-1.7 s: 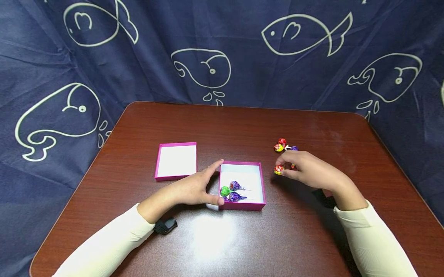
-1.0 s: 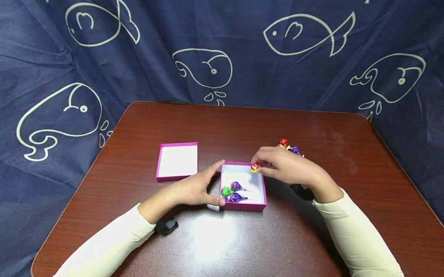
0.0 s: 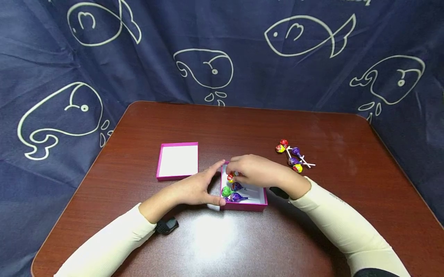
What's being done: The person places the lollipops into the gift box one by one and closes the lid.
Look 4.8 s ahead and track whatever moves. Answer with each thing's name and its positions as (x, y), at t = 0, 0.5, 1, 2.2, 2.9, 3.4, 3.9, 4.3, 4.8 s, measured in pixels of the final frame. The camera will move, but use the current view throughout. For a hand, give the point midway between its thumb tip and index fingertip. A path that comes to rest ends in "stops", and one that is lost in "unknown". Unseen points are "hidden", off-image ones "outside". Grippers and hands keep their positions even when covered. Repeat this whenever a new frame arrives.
right hand: (236, 179) (234, 180) (233, 182) (241, 186) (241, 188) (244, 179) (274, 160) (294, 158) (296, 162)

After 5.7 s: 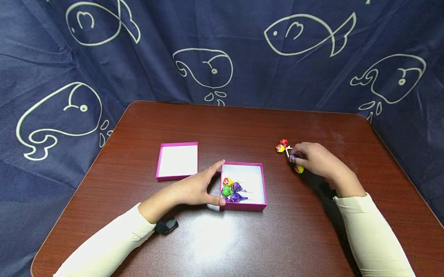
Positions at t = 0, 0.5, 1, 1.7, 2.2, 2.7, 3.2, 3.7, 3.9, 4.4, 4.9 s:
purple and red lollipop: (293, 158) (284, 156) (265, 158) (242, 167) (235, 173) stops
right hand: (296, 159) (288, 157) (270, 160) (246, 169) (240, 176) (241, 179) (242, 179) (243, 179) (243, 181) stops

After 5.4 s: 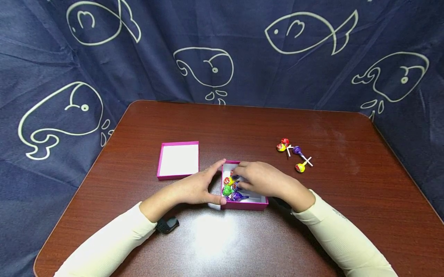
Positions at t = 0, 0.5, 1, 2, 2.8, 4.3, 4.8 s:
right hand: (240, 182) (238, 183) (234, 185) (241, 189) (256, 171) (301, 170) (296, 170)

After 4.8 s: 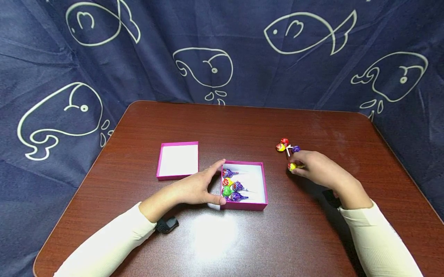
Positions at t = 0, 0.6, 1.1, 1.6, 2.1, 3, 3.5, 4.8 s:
yellow lollipop: (292, 167) (283, 165) (264, 163) (243, 171) (236, 176) stops
right hand: (295, 169) (286, 168) (268, 167) (247, 175) (242, 180) (242, 176) (242, 180) (246, 184)

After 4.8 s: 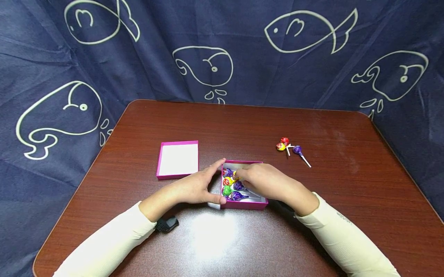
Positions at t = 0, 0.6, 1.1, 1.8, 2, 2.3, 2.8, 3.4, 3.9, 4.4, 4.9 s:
right hand: (247, 183) (246, 187) (245, 185) (247, 184) (246, 185) (246, 187) (244, 187) (242, 188) (243, 188) (242, 187) (256, 170)

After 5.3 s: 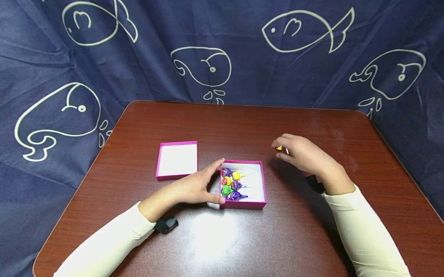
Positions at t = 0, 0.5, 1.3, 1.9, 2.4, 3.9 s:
purple lollipop: (296, 149) (296, 149) (295, 149) (282, 149) (261, 156) (232, 189)
right hand: (279, 153) (297, 149) (299, 149) (286, 150) (266, 158) (238, 190)

